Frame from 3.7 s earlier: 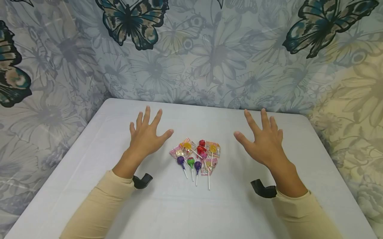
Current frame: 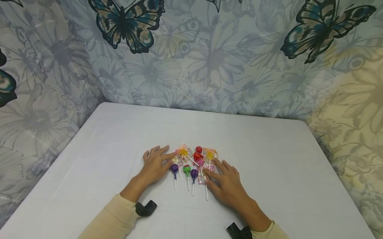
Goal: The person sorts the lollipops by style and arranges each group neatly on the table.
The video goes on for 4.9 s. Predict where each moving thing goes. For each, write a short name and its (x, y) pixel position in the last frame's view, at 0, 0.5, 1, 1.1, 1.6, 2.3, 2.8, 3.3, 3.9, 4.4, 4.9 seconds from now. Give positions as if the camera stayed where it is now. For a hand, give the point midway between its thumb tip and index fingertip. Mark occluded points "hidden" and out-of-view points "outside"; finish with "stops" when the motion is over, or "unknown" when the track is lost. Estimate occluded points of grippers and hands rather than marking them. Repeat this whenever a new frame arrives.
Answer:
pale yellow lollipop in pink wrapper: (176, 160) (176, 160) (175, 159) (175, 158) (174, 156) (173, 146) (173, 135) (172, 128) (176, 124) stops
left hand: (179, 159) (181, 161) (180, 160) (180, 159) (179, 156) (178, 144) (178, 132) (177, 127) (180, 123) stops

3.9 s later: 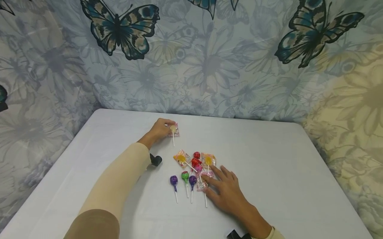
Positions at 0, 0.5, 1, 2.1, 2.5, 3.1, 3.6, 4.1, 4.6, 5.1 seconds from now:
pale yellow lollipop in pink wrapper: (203, 181) (203, 181) (203, 181) (204, 180) (206, 181) (209, 184) (214, 185) (220, 169) (218, 148) (209, 132)
right hand: (208, 184) (208, 184) (208, 183) (209, 183) (210, 184) (214, 186) (219, 187) (226, 170) (224, 150) (215, 133)

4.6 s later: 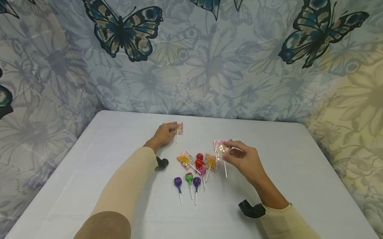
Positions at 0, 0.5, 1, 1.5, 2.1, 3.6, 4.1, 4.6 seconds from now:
pale yellow lollipop in pink wrapper: (223, 149) (213, 133) (204, 124) (196, 125) (193, 128) stops
right hand: (228, 151) (219, 134) (210, 124) (201, 124) (198, 127) (198, 129) (202, 125) (207, 117)

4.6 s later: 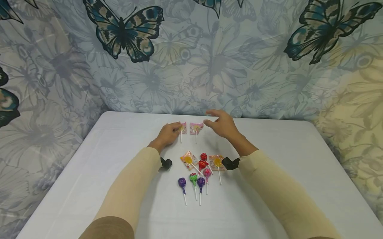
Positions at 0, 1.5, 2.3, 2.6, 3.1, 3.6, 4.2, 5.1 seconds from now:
orange lollipop in square wrapper: (218, 161) (218, 161) (218, 161) (217, 161) (216, 162) (217, 160) (219, 153) (224, 135)
right hand: (210, 117) (230, 139) (223, 158) (222, 160) (221, 163) (223, 162) (226, 154) (234, 136)

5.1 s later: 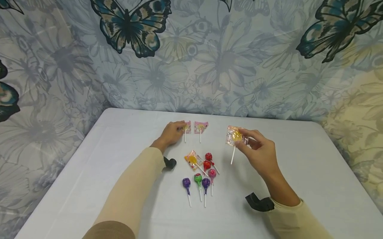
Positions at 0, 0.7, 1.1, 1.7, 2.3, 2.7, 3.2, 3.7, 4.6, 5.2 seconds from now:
orange lollipop in square wrapper: (236, 136) (235, 121) (231, 118) (224, 122) (221, 127) stops
right hand: (243, 137) (242, 121) (238, 118) (230, 123) (227, 128) (225, 129) (227, 129) (224, 130) (226, 127) (239, 113)

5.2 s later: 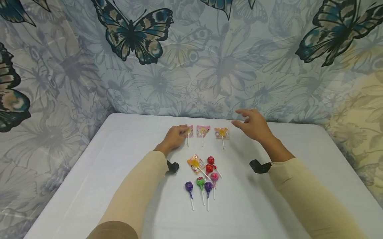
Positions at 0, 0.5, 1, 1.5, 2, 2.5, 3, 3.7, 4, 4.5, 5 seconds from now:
orange lollipop in square wrapper: (195, 163) (195, 163) (195, 163) (195, 163) (195, 163) (195, 163) (195, 163) (195, 163) (193, 163) (193, 162) (192, 155)
right hand: (240, 117) (247, 115) (250, 122) (232, 134) (212, 143) (199, 151) (198, 155) (198, 160) (196, 162) (198, 163) (198, 155)

